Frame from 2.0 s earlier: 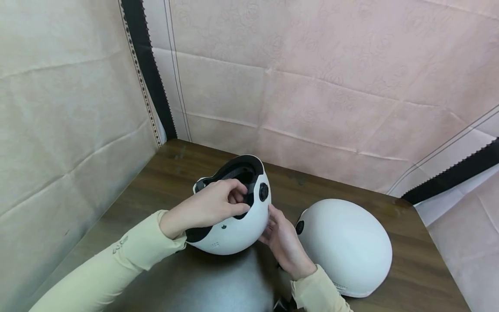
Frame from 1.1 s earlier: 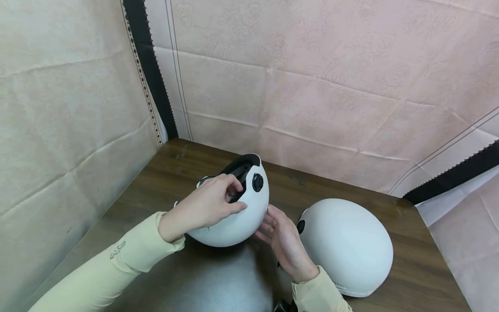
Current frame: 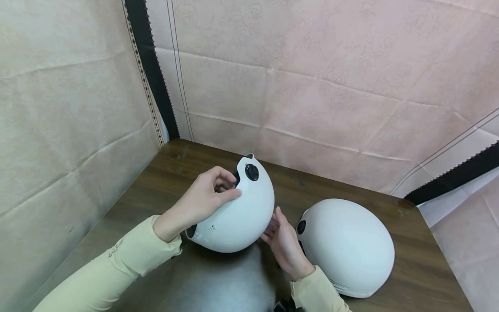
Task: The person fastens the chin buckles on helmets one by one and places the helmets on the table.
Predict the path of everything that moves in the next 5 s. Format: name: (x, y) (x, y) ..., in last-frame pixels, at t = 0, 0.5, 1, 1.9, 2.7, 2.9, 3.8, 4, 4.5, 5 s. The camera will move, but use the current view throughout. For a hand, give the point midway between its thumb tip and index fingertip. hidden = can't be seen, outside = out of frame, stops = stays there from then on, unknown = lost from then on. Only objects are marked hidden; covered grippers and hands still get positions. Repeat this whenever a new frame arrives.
white helmet: (233, 208) (235, 208) (237, 206) (233, 201) (228, 200) (227, 200) (224, 208) (224, 210) stops
left hand: (236, 188) (233, 186) (227, 182) (212, 177) (206, 175) (207, 176) (197, 186) (196, 189) (194, 201) (193, 197)

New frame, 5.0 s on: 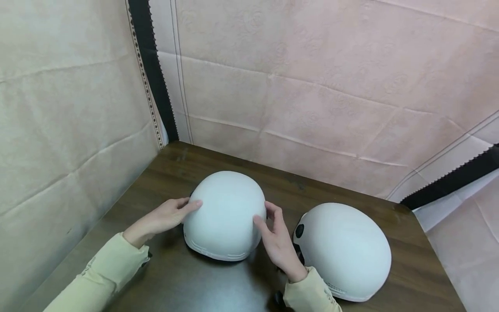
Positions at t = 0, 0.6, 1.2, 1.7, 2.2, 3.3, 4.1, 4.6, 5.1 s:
white helmet: (343, 251) (343, 251) (343, 251) (343, 251) (343, 251) (345, 249) (348, 248) (351, 248) (356, 247)
left hand: (193, 200) (197, 195) (232, 226) (285, 234) (305, 244) (320, 226) (325, 224) (325, 222) (328, 220)
right hand: (257, 209) (277, 214) (350, 224) (389, 231) (393, 237) (382, 241) (385, 240) (390, 238) (396, 235)

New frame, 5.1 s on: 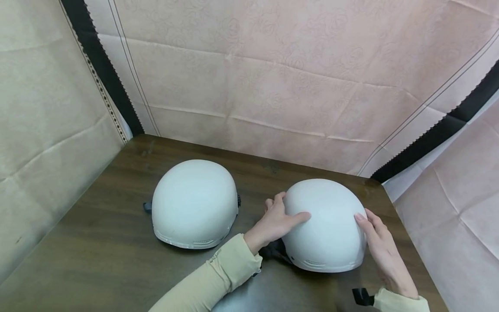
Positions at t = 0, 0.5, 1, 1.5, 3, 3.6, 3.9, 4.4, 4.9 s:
white helmet: (324, 225) (327, 225) (331, 222) (334, 219) (324, 217) (319, 217) stops
left hand: (295, 202) (299, 202) (299, 200) (300, 201) (299, 203) (297, 197) (302, 194) (297, 193) (288, 191)
right hand: (360, 211) (364, 208) (363, 203) (360, 202) (333, 214) (328, 217) (330, 221) (331, 222) (343, 219)

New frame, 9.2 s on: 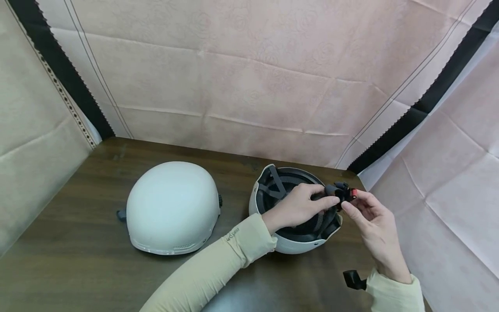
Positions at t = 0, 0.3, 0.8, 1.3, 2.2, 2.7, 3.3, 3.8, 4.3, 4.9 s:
left hand: (333, 201) (331, 192) (325, 184) (323, 182) (321, 189) (320, 197) (323, 192) (322, 196) (327, 198) (333, 198)

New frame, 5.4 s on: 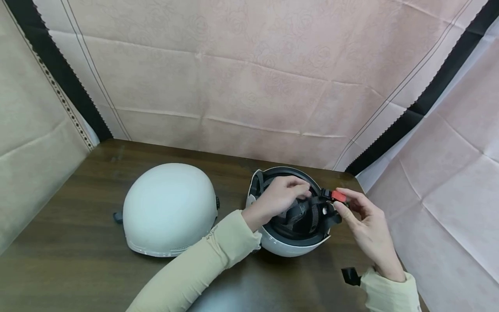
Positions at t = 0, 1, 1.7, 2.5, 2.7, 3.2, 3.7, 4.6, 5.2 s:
white helmet: (290, 212) (298, 218) (301, 222) (302, 220) (302, 221) (299, 219) (299, 220) (301, 222) (304, 222)
left hand: (307, 186) (258, 192) (255, 202) (259, 219) unknown
right hand: (334, 198) (340, 214) (332, 220) (337, 213) (339, 214) (333, 214) (334, 210) (336, 207) (333, 218)

